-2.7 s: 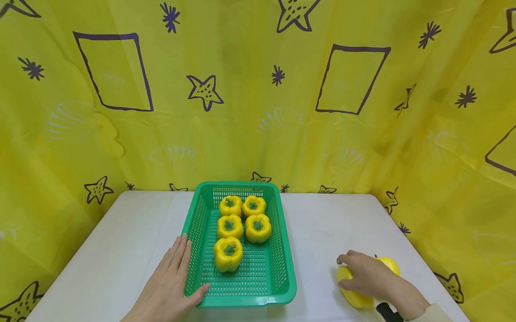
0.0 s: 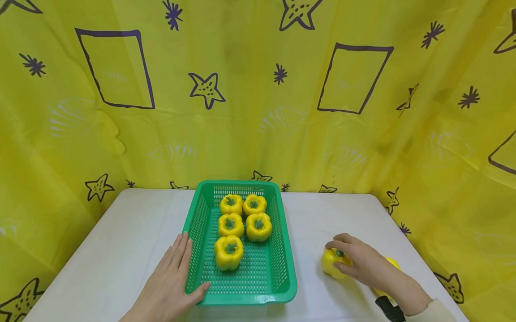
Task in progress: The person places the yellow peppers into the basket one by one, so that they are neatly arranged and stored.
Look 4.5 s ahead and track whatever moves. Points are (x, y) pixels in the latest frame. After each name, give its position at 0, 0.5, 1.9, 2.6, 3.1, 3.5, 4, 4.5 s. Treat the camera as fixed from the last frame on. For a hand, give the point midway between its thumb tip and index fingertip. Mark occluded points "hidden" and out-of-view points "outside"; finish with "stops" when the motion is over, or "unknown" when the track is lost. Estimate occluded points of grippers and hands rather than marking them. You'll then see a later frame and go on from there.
yellow bell pepper: (336, 263) (334, 260) (321, 234) (308, 228) (293, 226) (281, 229) (271, 236) (267, 244)
right hand: (334, 260) (334, 257) (319, 235) (307, 227) (293, 227) (281, 233) (270, 242) (264, 248)

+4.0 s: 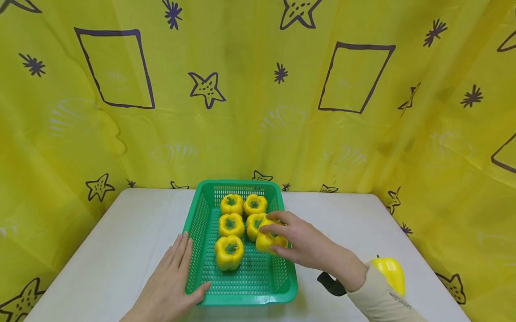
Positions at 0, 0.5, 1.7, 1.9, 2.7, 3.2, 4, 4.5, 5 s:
yellow bell pepper: (272, 236) (268, 245) (261, 250) stops
right hand: (270, 243) (265, 248) (258, 254) (258, 254) (280, 246) (303, 246) (341, 252) (360, 254) (372, 255)

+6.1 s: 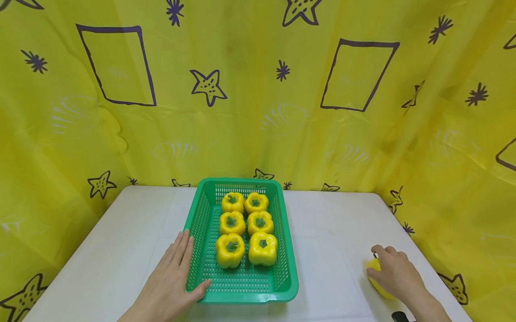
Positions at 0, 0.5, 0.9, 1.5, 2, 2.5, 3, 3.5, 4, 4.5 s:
yellow bell pepper: (383, 276) (377, 270) (375, 266) (370, 261) (365, 259) (365, 256) (362, 256) (357, 254) (352, 245) (344, 237)
right hand: (376, 262) (373, 257) (372, 254) (367, 252) (364, 252) (362, 253) (363, 249) (356, 248) (350, 240) (343, 232)

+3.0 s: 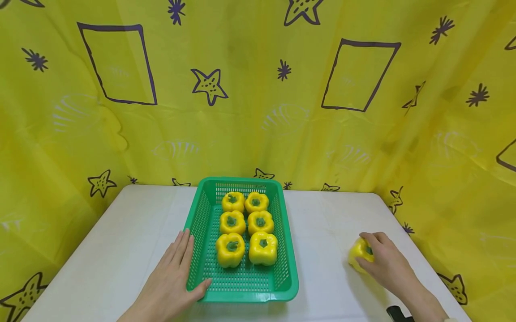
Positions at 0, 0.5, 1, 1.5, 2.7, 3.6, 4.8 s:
yellow bell pepper: (363, 256) (358, 254) (353, 245) (345, 236) (309, 230) (276, 241) (252, 273)
right hand: (363, 249) (356, 247) (351, 240) (343, 232) (308, 229) (273, 245) (247, 279)

